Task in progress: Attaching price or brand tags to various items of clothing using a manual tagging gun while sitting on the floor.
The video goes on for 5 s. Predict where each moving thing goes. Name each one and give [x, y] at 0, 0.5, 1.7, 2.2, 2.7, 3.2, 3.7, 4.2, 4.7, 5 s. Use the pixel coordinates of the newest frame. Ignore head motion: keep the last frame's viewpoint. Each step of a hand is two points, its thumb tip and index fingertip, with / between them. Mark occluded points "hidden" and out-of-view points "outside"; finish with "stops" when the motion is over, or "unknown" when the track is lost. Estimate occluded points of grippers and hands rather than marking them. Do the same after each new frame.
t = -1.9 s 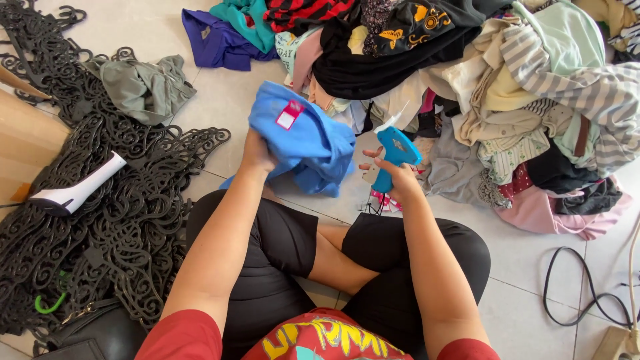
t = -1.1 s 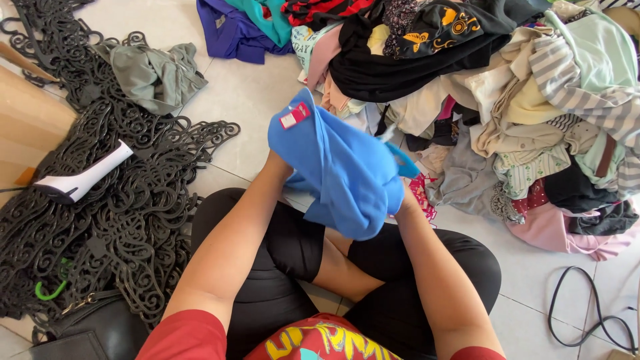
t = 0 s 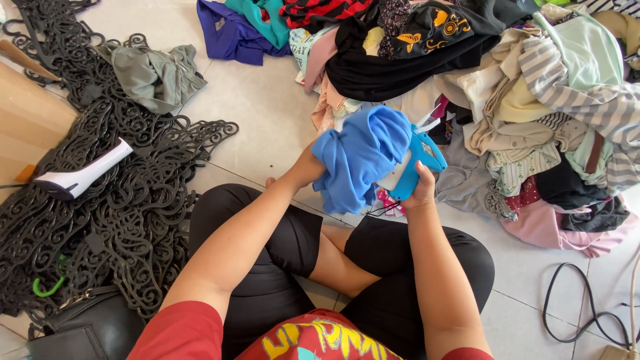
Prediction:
light blue garment: [360, 156] [321, 151] [337, 197] [239, 46] [199, 55] stops
blue tagging gun: [419, 158] [400, 155] [394, 176] [393, 166] [377, 174] [378, 175] [386, 167] [394, 164] stops
black ribbed garment: [390, 68] [390, 68] [390, 68] [390, 68] [390, 68] [390, 68] [390, 68] [395, 70] [386, 92] [309, 97]
left hand: [356, 185]/[355, 142] [351, 191]/[345, 141] [340, 200]/[343, 179] [269, 79]/[195, 74] [334, 187]/[336, 161] [326, 155]/[330, 152] [341, 172]/[344, 167] [353, 133]/[351, 123] [300, 114]/[295, 109] [229, 84]/[238, 76]
right hand: [423, 162]/[408, 145] [390, 163]/[385, 155] [372, 173]/[381, 173] [378, 168]/[378, 168] [360, 178]/[364, 181] [361, 178]/[368, 181] [373, 163]/[376, 169] [381, 161]/[381, 167] stops

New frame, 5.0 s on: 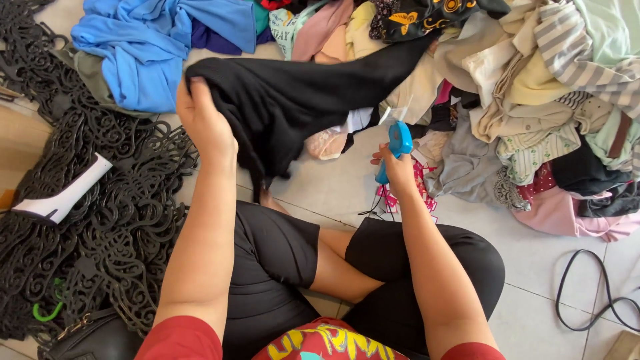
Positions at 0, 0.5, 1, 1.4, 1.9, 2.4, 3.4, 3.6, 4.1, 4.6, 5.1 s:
blue tagging gun: [397, 144] [389, 146] [390, 148] [386, 154] [395, 148] [466, 145] [448, 141] [443, 140] [408, 161] [377, 184] [375, 187]
black ribbed garment: [285, 100] [254, 132] [256, 143] [300, 159] [309, 167] [281, 164] [275, 161] stops
pink and white price tag: hidden hidden hidden hidden hidden hidden hidden hidden [346, 151] [330, 140] [334, 144]
left hand: [196, 79]/[206, 67] [309, 148]/[306, 132] [297, 154]/[297, 143] [305, 124]/[319, 121] [296, 141]/[318, 128] [326, 161]/[322, 145] [374, 177]/[372, 175] [369, 162]/[367, 161] [338, 154]/[334, 154] [328, 143]/[324, 127] [329, 142]/[329, 139]
right hand: [383, 141]/[382, 147] [374, 145]/[374, 150] [373, 151]/[371, 149] [369, 163]/[365, 154] [378, 152]/[376, 149] [454, 141]/[447, 142] [431, 139]/[428, 139] [428, 140]/[423, 140] [392, 165]/[381, 155] [358, 197]/[348, 181] [349, 195]/[347, 179]

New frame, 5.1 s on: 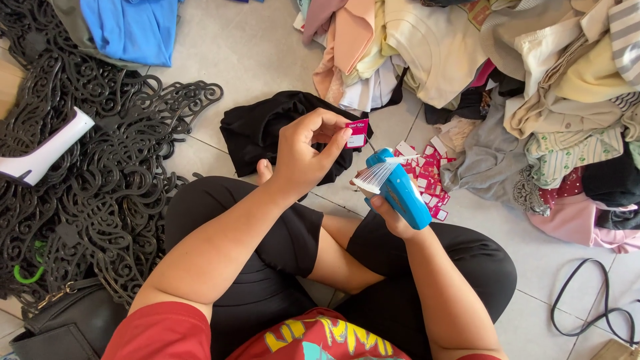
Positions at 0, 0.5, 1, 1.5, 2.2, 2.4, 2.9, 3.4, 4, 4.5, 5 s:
blue tagging gun: [398, 188] [397, 186] [394, 188] [394, 197] [386, 172] [404, 154] [413, 149] [410, 145] [398, 157] [382, 151] [368, 157]
black ribbed garment: [266, 128] [266, 128] [266, 128] [266, 128] [266, 128] [266, 128] [289, 130] [307, 140] [321, 150] [316, 144] [312, 136]
pink and white price tag: [356, 133] [360, 137] [362, 141] [374, 132] [387, 121] [390, 119] hidden hidden hidden hidden hidden
left hand: [350, 130]/[350, 126] [351, 134]/[351, 131] [353, 137]/[355, 137] [360, 152]/[370, 161] [359, 140]/[362, 140] [317, 84]/[312, 66] [323, 128]/[319, 120] [308, 112]/[304, 97] [337, 120]/[332, 116] [321, 107]/[318, 109] [302, 105]/[298, 110]
right hand: [366, 195]/[364, 172] [367, 192]/[369, 172] [365, 192]/[368, 172] [363, 201]/[368, 172] [358, 184]/[362, 150] [378, 168]/[380, 138] [387, 152]/[379, 146] [379, 155]/[384, 137] [365, 167]/[372, 126] [355, 161]/[365, 129] [347, 170]/[354, 137]

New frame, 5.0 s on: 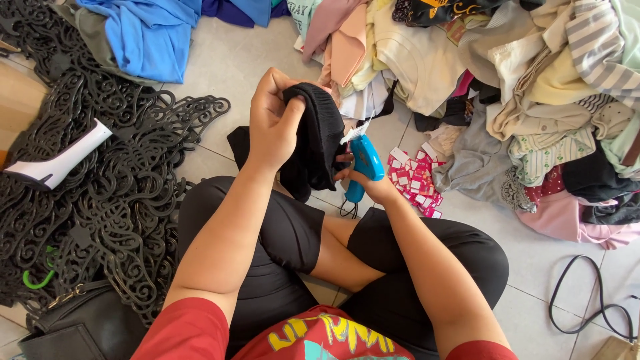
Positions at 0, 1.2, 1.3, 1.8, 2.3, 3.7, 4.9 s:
blue tagging gun: [364, 161] [492, 136] [495, 136] [418, 147] [414, 148] [470, 132] outside
black ribbed garment: [313, 140] [337, 116] [340, 118] [320, 153] [310, 161] [316, 125] [270, 113]
left hand: [305, 97]/[302, 99] [277, 79]/[273, 79] [281, 81]/[273, 85] [352, 129]/[346, 129] [351, 156]/[348, 128] [220, 59]/[220, 53] unknown
right hand: [345, 173]/[350, 144] [472, 139]/[472, 114] [475, 138]/[473, 113] [390, 155]/[396, 115] [384, 157]/[385, 137] [447, 136]/[442, 114] [638, 70]/outside

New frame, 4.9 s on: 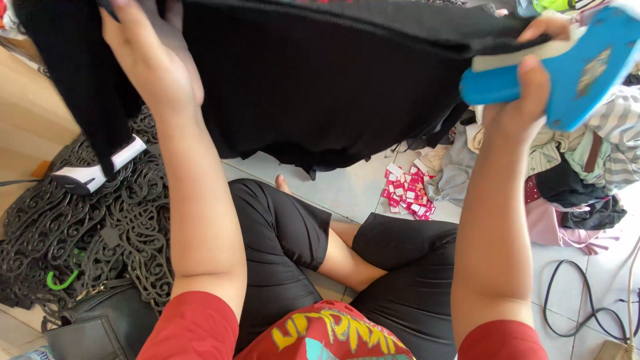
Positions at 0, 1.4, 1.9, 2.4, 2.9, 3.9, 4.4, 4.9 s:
blue tagging gun: [575, 75] [412, 163] [405, 164] [404, 161] [409, 153] [387, 153] [393, 151] [376, 178]
black ribbed garment: [310, 80] [312, 151] [312, 153] [311, 153] [318, 150] [306, 135] [306, 137] [315, 130]
right hand: [523, 70]/[529, 42] [398, 167]/[410, 156] [394, 169]/[411, 157] [393, 168]/[409, 154] [388, 161]/[390, 149] [365, 160]/[367, 147] [375, 154]/[376, 137] [357, 183]/[368, 147]

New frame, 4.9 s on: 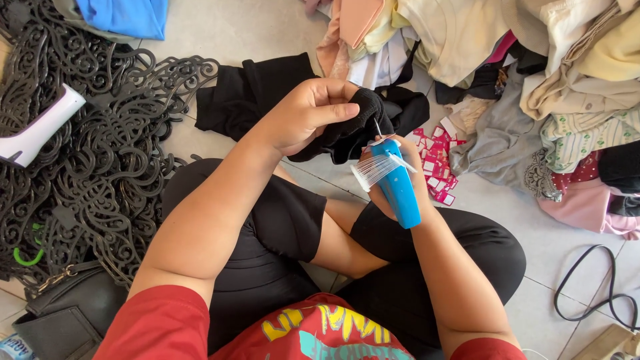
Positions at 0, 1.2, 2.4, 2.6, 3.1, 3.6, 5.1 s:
blue tagging gun: [395, 182] [390, 189] [389, 187] [388, 186] [388, 187] [386, 190] [386, 192]
left hand: [357, 107]/[362, 107] [357, 115]/[365, 112] [364, 129]/[370, 116] [364, 127]/[369, 114] [360, 121]/[367, 109] [356, 122]/[362, 115] [355, 126]/[363, 119]
right hand: [368, 181]/[389, 134] [357, 194]/[380, 147] [358, 193]/[383, 143] [357, 192]/[381, 144] [361, 188]/[383, 144] [360, 189]/[381, 145] [357, 192]/[378, 148]

